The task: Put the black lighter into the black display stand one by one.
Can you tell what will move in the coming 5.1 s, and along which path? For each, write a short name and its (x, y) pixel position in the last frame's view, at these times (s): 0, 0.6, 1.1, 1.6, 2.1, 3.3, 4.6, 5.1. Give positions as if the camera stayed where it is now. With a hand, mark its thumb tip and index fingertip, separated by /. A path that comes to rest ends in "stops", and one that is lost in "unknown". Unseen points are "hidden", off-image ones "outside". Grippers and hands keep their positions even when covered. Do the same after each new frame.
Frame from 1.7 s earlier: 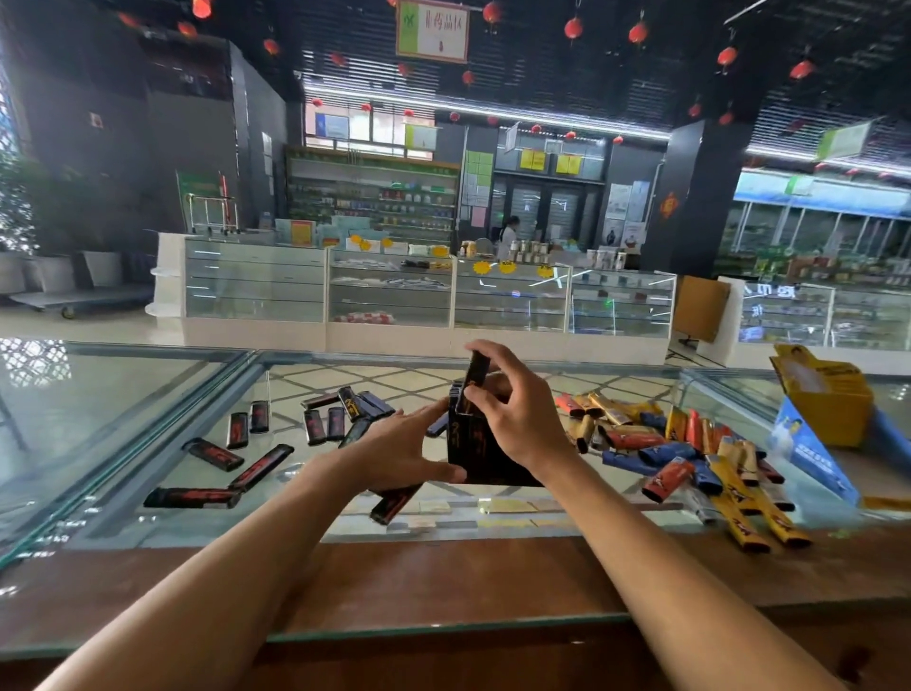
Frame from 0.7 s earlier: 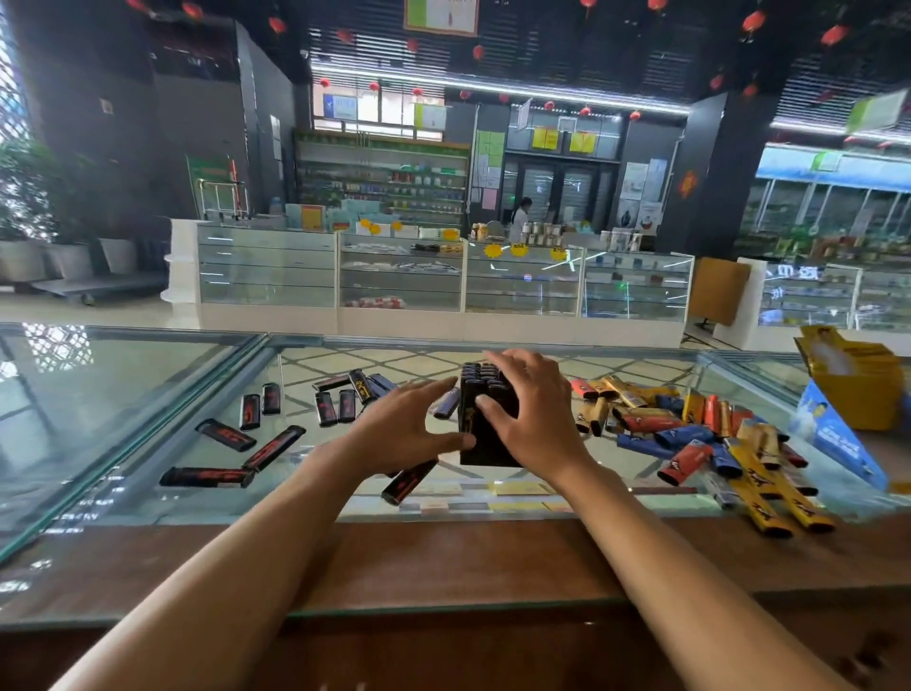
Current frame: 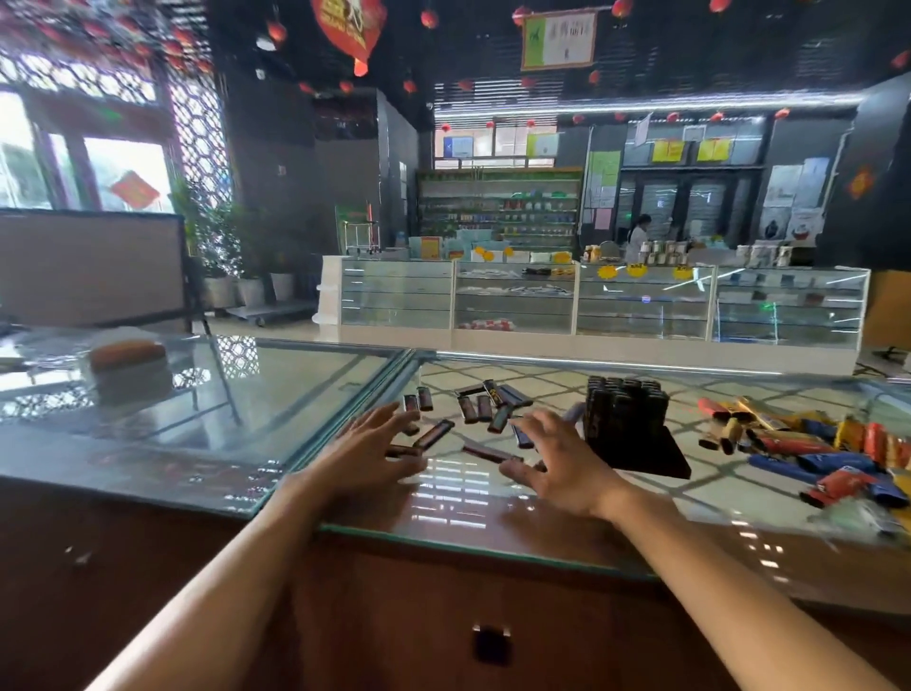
bunch of black lighters with red print: (416, 430) (428, 411) (421, 415) (421, 406) (522, 423) (548, 395) (552, 392) (545, 387)
black lighter with red print: hidden hidden hidden hidden hidden hidden (598, 410) (620, 401)
left hand: (432, 462)/(419, 409) (442, 429)/(445, 396) (442, 431)/(423, 414) (429, 417)/(419, 412) (546, 445)/(548, 436) (566, 413)/(556, 411) (589, 410)/(591, 407) (583, 386)/(579, 406)
right hand: (499, 464)/(508, 418) (476, 424)/(479, 400) (493, 416)/(492, 404) (497, 432)/(513, 388) (571, 420)/(564, 409) (652, 386)/(641, 365) (618, 408)/(613, 387) (632, 410)/(629, 398)

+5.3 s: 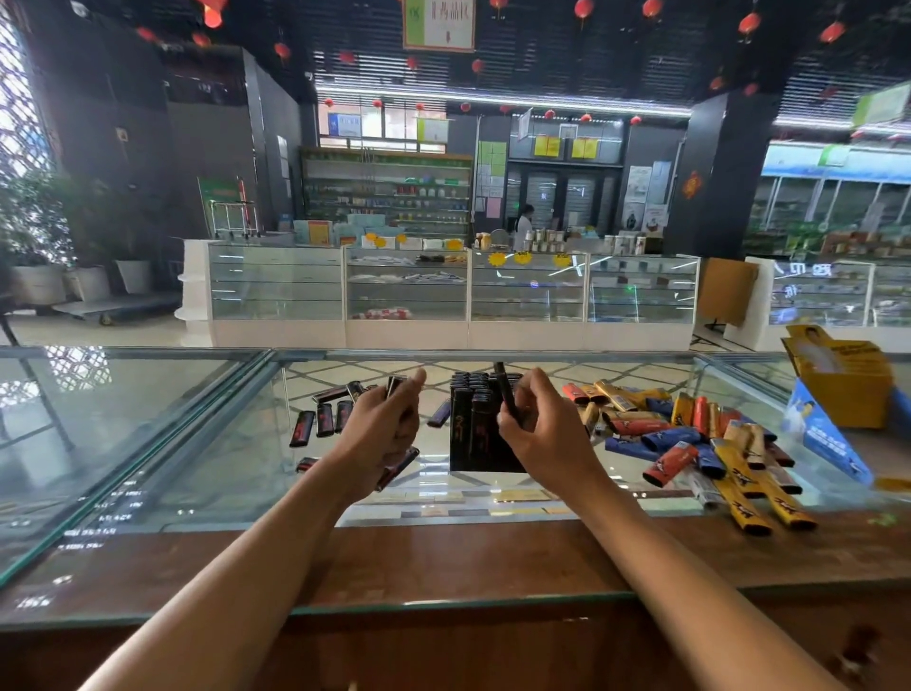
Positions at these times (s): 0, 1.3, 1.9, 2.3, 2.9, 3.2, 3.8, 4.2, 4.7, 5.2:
bunch of black lighters with red print: (394, 392) (414, 405) hidden hidden hidden hidden hidden hidden hidden hidden
black lighter with red print: (507, 392) (484, 418) hidden hidden hidden hidden hidden hidden hidden hidden
black lighter with red print: hidden (435, 406) (463, 420) (498, 396) (509, 398) (501, 403) (483, 424) (481, 425) hidden hidden
black lighter with red print: hidden hidden (402, 397) (404, 394) (422, 406) (422, 406) (424, 405) (427, 404) (472, 411) (501, 417)
left hand: (425, 376)/(407, 413) (431, 419)/(442, 405) (440, 412)/(447, 410) (421, 387)/(431, 410) (420, 400)/(437, 407) (421, 407)/(441, 404) (423, 407)/(434, 404) (424, 409)/(438, 401) (446, 429)/(448, 415) (482, 420)/(482, 396)
right hand: (496, 411)/(516, 407) (478, 436)/(483, 387) (479, 420)/(480, 405) (494, 416)/(499, 404) (490, 420)/(500, 370) (493, 405)/(498, 394) (474, 421)/(483, 394) (474, 424)/(481, 399) (499, 412)/(496, 381) (517, 418)/(512, 408)

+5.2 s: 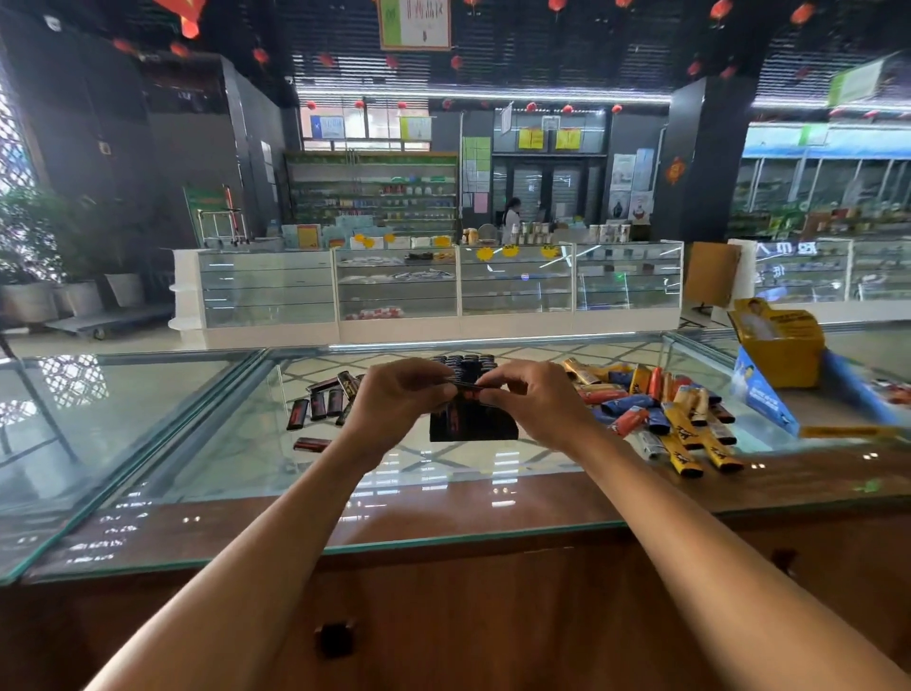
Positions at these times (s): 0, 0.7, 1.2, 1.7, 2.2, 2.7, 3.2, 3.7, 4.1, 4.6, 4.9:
black lighter with red print: (468, 390) (518, 352) (513, 360) (502, 372) (502, 374) (506, 375) (504, 373) hidden hidden hidden hidden
left hand: (452, 394)/(451, 373) (464, 440)/(459, 356) (463, 441)/(460, 358) (462, 440)/(457, 358) (462, 439)/(458, 359) (469, 439)/(464, 355) (432, 433)/(412, 363) (356, 443)/(337, 396) (353, 409)/(337, 382) (368, 399)/(365, 381) (348, 417)/(334, 409)
right hand: (482, 390)/(478, 383) (519, 372)/(528, 365) (504, 366)/(507, 364) (505, 377)/(498, 381) (509, 376)/(502, 381) (517, 383)/(513, 381) (517, 381)/(518, 371) (423, 408)/(432, 368) (363, 404)/(373, 364) (366, 401)/(376, 381) (366, 400)/(376, 385)

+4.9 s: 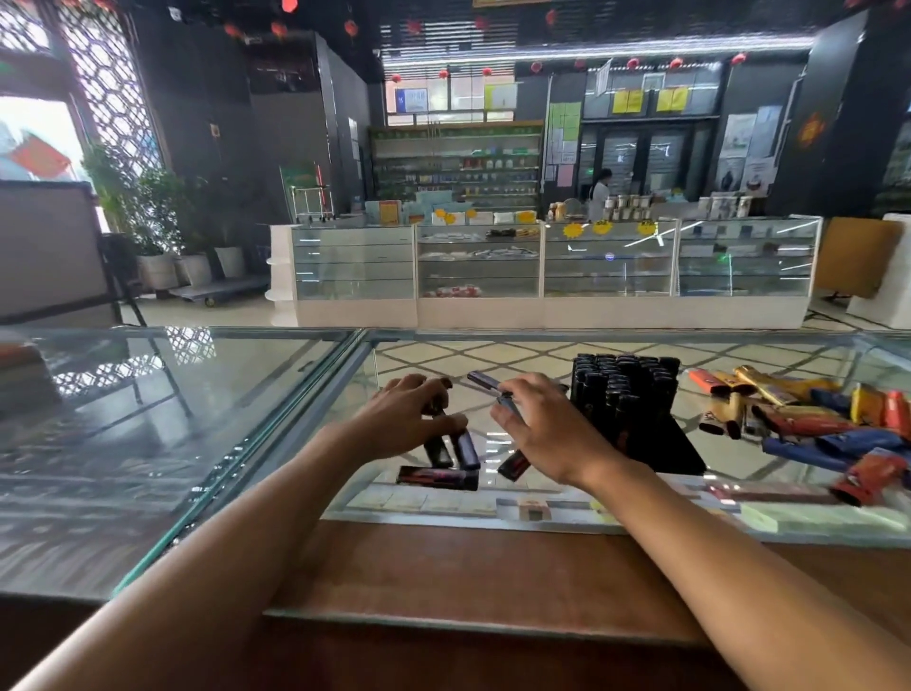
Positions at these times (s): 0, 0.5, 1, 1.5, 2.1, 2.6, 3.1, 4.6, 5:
bunch of black lighters: (434, 400) (422, 393) (414, 388) (408, 379) (563, 421) (554, 434) (541, 422) (558, 413) (566, 415)
black lighter with red print: hidden hidden hidden hidden (600, 404) (648, 394) (692, 375) (672, 380) hidden
left hand: (467, 423)/(446, 408) (431, 412)/(430, 399) (413, 408)/(423, 397) (418, 397)/(424, 379) (585, 426)/(593, 407) (584, 415)/(585, 406) (573, 395)/(566, 386) (587, 396)/(588, 379) (592, 403)/(589, 387)
right hand: (492, 406)/(498, 384) (495, 412)/(499, 400) (495, 415)/(497, 390) (488, 430)/(497, 382) (618, 381)/(602, 379) (686, 367)/(673, 355) (702, 335)/(716, 345) (665, 367)/(671, 357) (655, 366)/(649, 363)

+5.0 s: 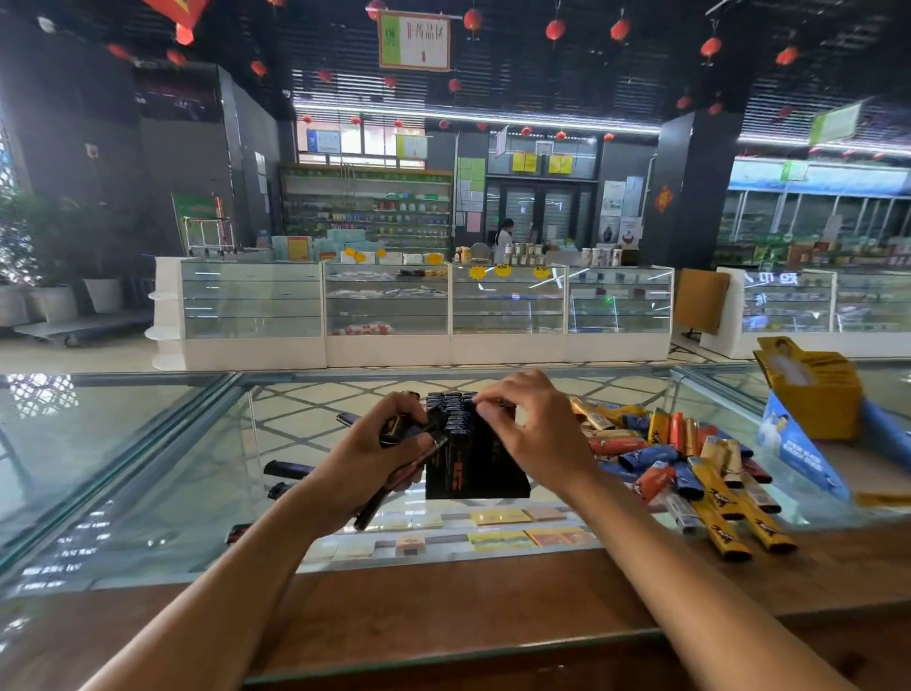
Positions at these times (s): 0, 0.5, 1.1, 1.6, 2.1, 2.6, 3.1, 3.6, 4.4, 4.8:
black lighter with red print: (419, 456) (434, 435) (543, 403) (522, 422) (519, 419) (526, 413) (510, 418) hidden hidden hidden
black lighter: hidden hidden hidden hidden hidden hidden hidden (431, 423) (513, 385) (499, 388)
black lighter with gold print: hidden hidden hidden hidden (391, 412) (398, 407) (405, 409) (412, 404) (395, 395) (398, 399)
left hand: (426, 439)/(424, 424) (420, 421)/(421, 419) (399, 423)/(420, 423) (405, 421)/(422, 412) (410, 425)/(392, 370) (412, 429)/(419, 421) (420, 435)/(418, 418) (426, 428)/(436, 409) (401, 407)/(413, 428) (402, 413)/(414, 433)
right hand: (481, 403)/(478, 400) (453, 426)/(458, 424) (532, 376)/(542, 369) (511, 400)/(518, 376) (506, 409)/(524, 385) (532, 395)/(521, 378) (509, 409)/(506, 395) (478, 406)/(474, 396) (540, 358)/(545, 376) (511, 368)/(516, 349)

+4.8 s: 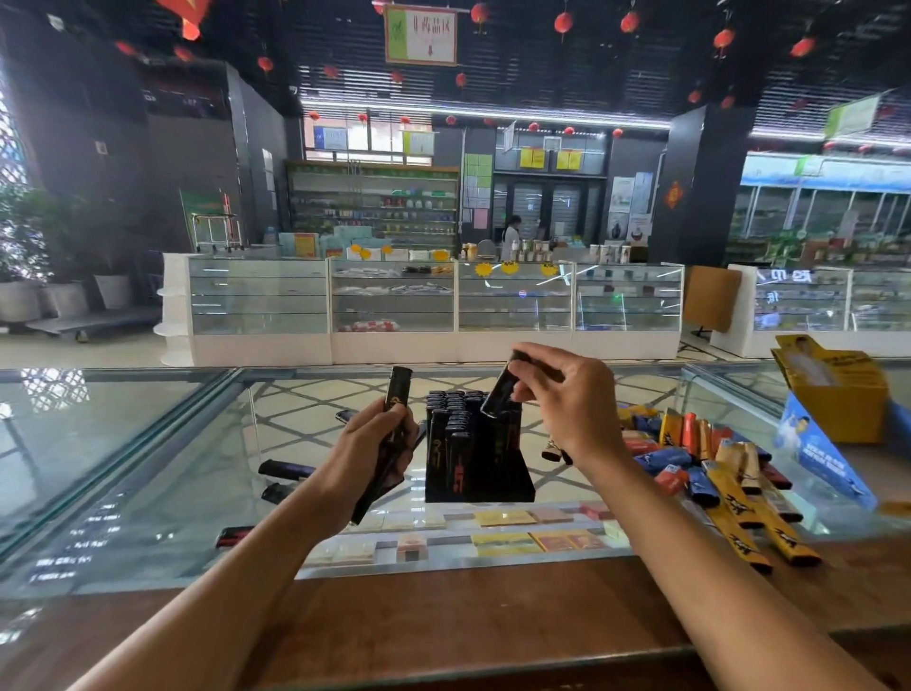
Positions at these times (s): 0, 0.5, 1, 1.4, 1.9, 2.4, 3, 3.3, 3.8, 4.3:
bunch of black lighters: (387, 456) (386, 452) (397, 452) (396, 453) (392, 446) (372, 441) (357, 432) (356, 432) (360, 436) (375, 445)
black lighter: (503, 386) (478, 416) (478, 419) (478, 419) hidden hidden hidden hidden hidden hidden
black lighter with gold print: (397, 398) (397, 396) (412, 401) (416, 402) (444, 412) (455, 397) (434, 389) (430, 413) (430, 435) (431, 432)
left hand: (401, 412)/(413, 433) (398, 409)/(412, 432) (407, 419)/(431, 420) (413, 420)/(432, 418) (438, 438)/(440, 430) (390, 421)/(400, 400) (369, 394)/(375, 399) (366, 393)/(373, 394) (363, 405)/(375, 401) (396, 404)/(401, 410)
right hand: (515, 365)/(521, 345) (478, 399)/(477, 385) (478, 409)/(480, 395) (473, 407)/(479, 404) (457, 407)/(451, 376) (472, 388)/(471, 371) (442, 360)/(465, 367) (428, 388)/(435, 364) (426, 416)/(429, 405) (433, 413)/(434, 416)

